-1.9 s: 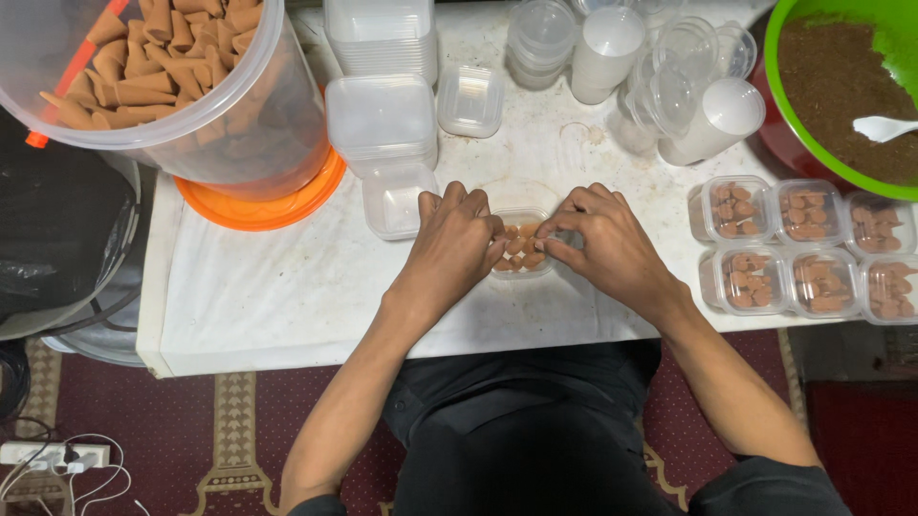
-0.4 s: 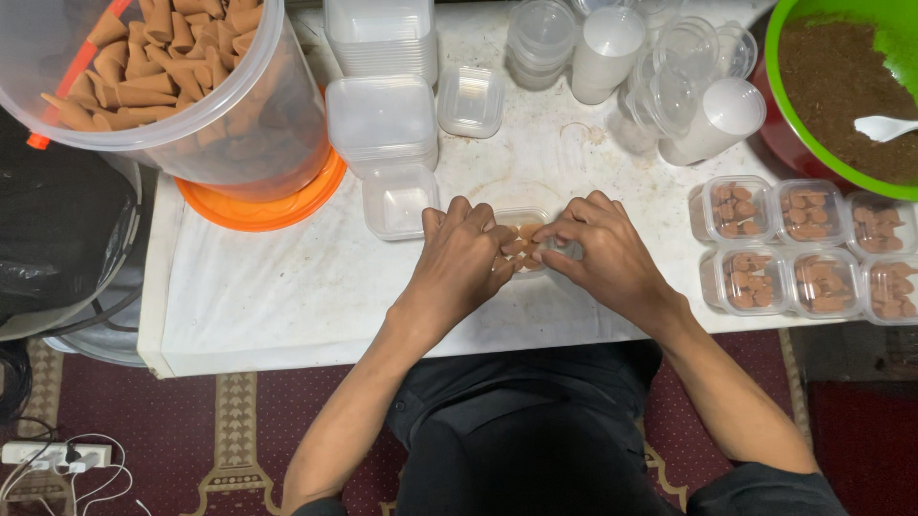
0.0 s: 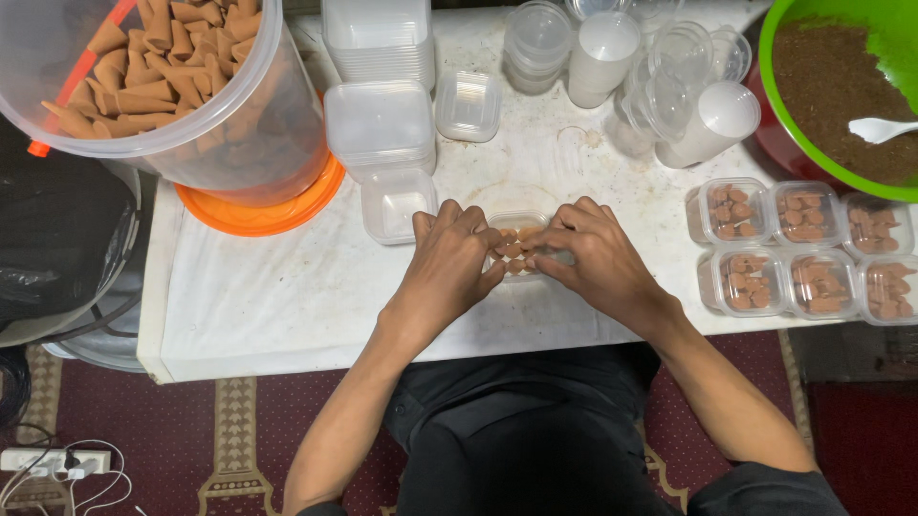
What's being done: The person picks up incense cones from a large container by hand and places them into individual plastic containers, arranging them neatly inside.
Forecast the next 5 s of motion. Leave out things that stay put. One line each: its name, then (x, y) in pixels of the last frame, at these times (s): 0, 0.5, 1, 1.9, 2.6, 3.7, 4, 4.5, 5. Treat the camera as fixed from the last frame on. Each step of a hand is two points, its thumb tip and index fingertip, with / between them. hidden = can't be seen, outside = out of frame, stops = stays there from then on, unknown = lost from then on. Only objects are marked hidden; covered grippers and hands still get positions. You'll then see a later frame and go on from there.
left hand: (503, 264)/(498, 258) (493, 252)/(490, 246) (500, 248)/(500, 242) (513, 230)/(501, 232) (511, 230)/(502, 228) (500, 230)/(503, 227) (503, 232)/(505, 228) (509, 253)/(512, 245) (518, 257)/(514, 241)
right hand: (535, 261)/(529, 248) (529, 255)/(528, 243) (531, 257)/(527, 242) (544, 235)/(543, 230) (541, 237)/(536, 226) (542, 236)/(536, 224) (542, 234)/(535, 222) (530, 249)/(525, 240) (530, 250)/(527, 239)

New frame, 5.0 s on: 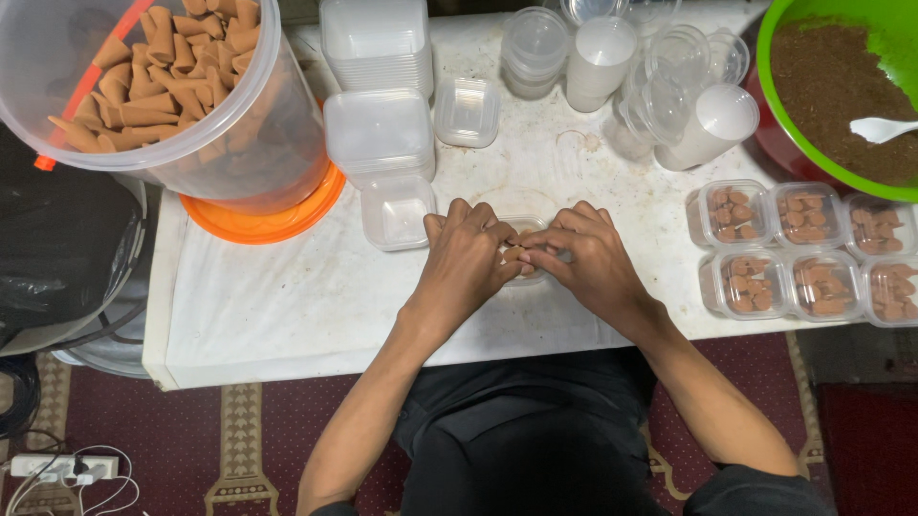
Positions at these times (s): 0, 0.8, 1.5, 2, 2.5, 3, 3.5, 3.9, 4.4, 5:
brown incense cone: hidden hidden hidden hidden (162, 26) (440, 215) (503, 237) stops
brown incense cone: hidden hidden hidden hidden hidden (544, 160) (534, 234) (530, 244) (521, 240) (522, 238)
left hand: (516, 263)/(512, 247) (497, 245)/(498, 228) (46, 63)/(49, 45) unknown
right hand: (528, 256)/(525, 246) (535, 231)/(533, 217) (192, 59)/(198, 53) unknown

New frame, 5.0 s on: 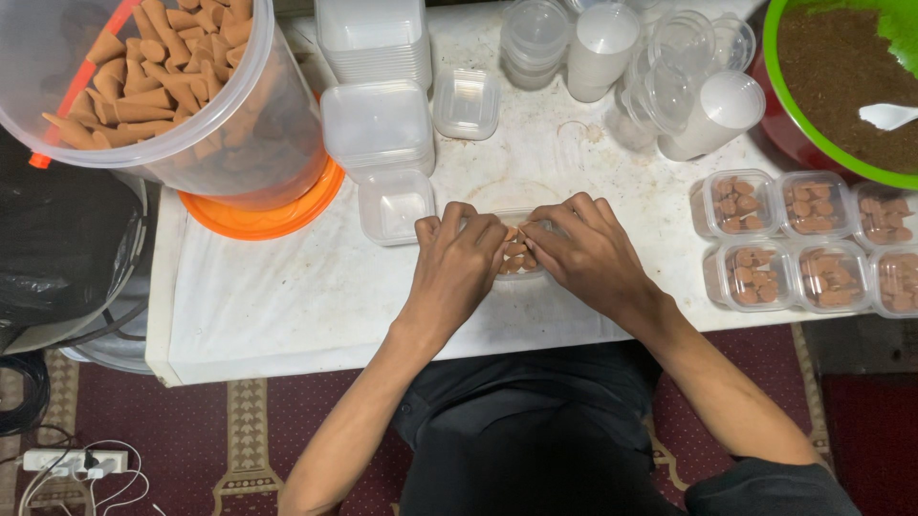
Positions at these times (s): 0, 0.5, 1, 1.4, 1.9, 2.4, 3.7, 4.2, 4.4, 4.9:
brown incense cone: (511, 234) (510, 232) (509, 233) (510, 233) (514, 234) (508, 235) hidden hidden hidden (454, 239)
left hand: (506, 245)/(502, 239) (503, 240)/(501, 236) (500, 242)/(500, 237) (500, 241)/(501, 239) (510, 239)/(509, 229) (506, 241)/(503, 224) (135, 58)/(127, 49) (128, 67)/(103, 56) (64, 36)/(118, 26) (210, 87)/(178, 37)
right hand: (530, 243)/(525, 235) (518, 228)/(527, 227) (530, 243)/(527, 238) (530, 240)/(528, 236) stops

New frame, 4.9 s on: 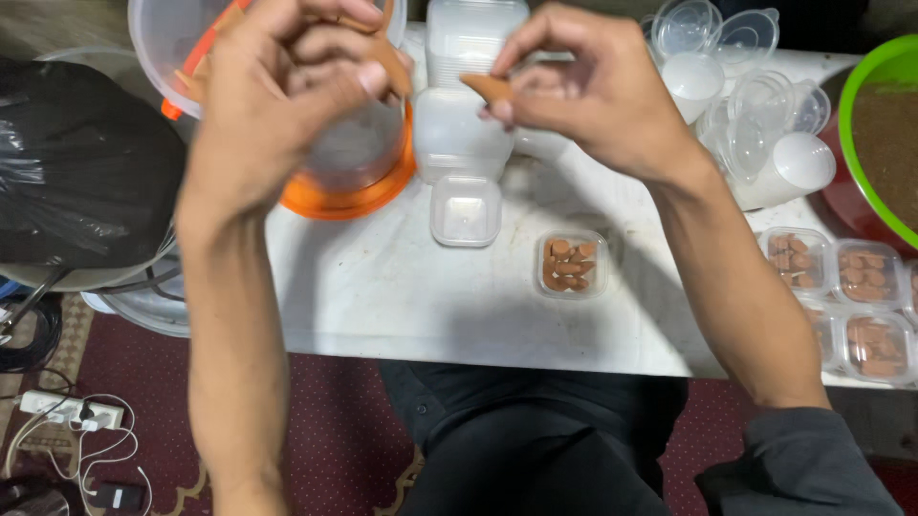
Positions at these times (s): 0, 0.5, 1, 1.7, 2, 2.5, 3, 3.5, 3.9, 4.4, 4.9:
brown incense cone: (392, 69) (569, 264) (572, 267) (571, 256) (574, 257) (572, 258) (572, 258) (571, 266) stops
brown incense cone: (489, 89) (615, 266) (595, 276) stops
left hand: (389, 73)/(372, 25) (560, 280)/(574, 265) (568, 284)/(574, 270) (564, 273)/(570, 251) (572, 271)/(573, 259) (572, 274)/(569, 259) (569, 271)/(568, 256) (568, 271)/(570, 258) (568, 273)/(579, 257) (571, 272)/(573, 266) (572, 273)/(571, 266)
right hand: (487, 113)/(502, 71) (618, 270)/(613, 250) (592, 282)/(590, 270) (599, 271)/(592, 257) (597, 271)/(591, 263) (591, 275)/(585, 256) (587, 275)/(583, 260) (587, 279)/(587, 259) (593, 280)/(595, 249) stops

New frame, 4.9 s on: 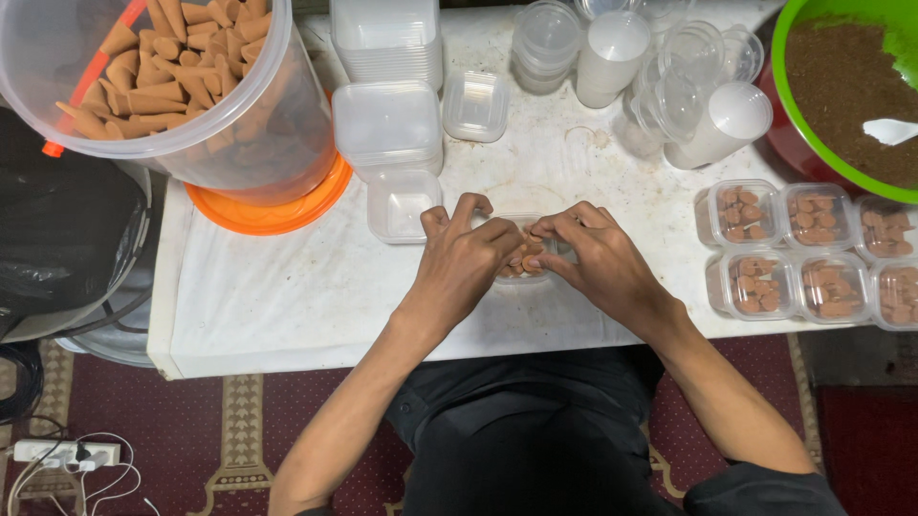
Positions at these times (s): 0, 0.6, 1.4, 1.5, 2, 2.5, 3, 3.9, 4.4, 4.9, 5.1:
brown incense cone: (515, 251) (515, 251) hidden hidden hidden hidden hidden (510, 249) (503, 232) stops
left hand: (514, 257)/(512, 250) (516, 255)/(510, 251) (516, 254)/(516, 252) (516, 254)/(515, 249) (516, 255)/(518, 251) (516, 255)/(521, 243) (512, 256)/(519, 236) (507, 248)/(513, 240) (447, 211)/(447, 185) (49, 58)/(57, 41) (86, 86)/(105, 66)
right hand: (536, 261)/(535, 234) (533, 263)/(534, 249) (531, 263)/(531, 242) (532, 263)/(532, 243) (530, 262)/(529, 248) (529, 261)/(526, 243) (529, 250)/(521, 240) (528, 245)/(518, 239) (540, 204)/(536, 174) (205, 24)/outside (161, 44)/(160, 35)

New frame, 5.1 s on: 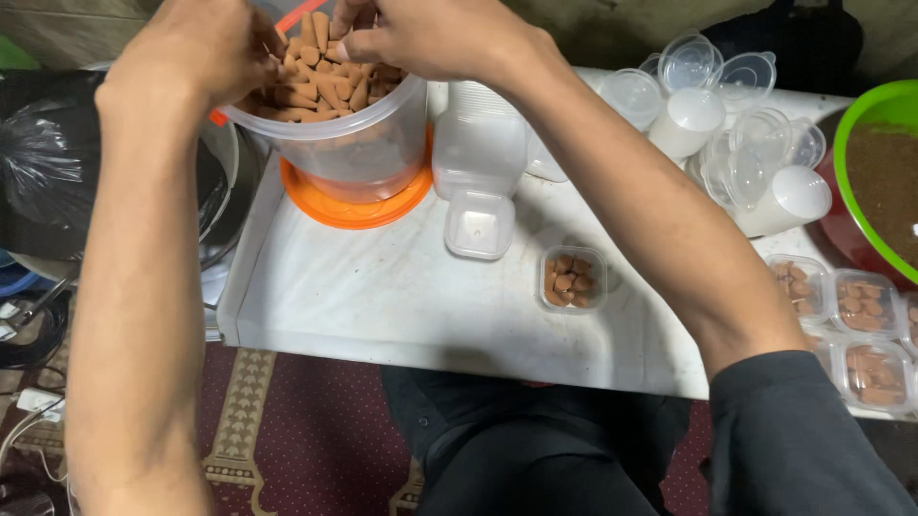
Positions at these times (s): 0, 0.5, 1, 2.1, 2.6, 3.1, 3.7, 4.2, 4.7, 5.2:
brown incense cone: hidden hidden hidden (572, 272) (574, 292) (575, 295) (579, 298) (570, 301) stops
brown incense cone: hidden hidden hidden (630, 279) (600, 296) (597, 297) (594, 300) stops
left hand: (258, 73)/(274, 60) (274, 91)/(268, 83) (286, 98)/(276, 82) (578, 284)/(591, 265) (574, 301)/(583, 291) (579, 299)/(587, 290) (578, 308)/(590, 286) (564, 303)/(575, 282) (556, 301)/(567, 285) (565, 295)/(571, 287)
right hand: (352, 52)/(346, 45) (392, 56)/(379, 61) (385, 48)/(381, 61) (630, 281)/(623, 260) (600, 303)/(591, 283) (601, 298)/(592, 289) (596, 302)/(593, 292) (593, 304)/(588, 292) stops

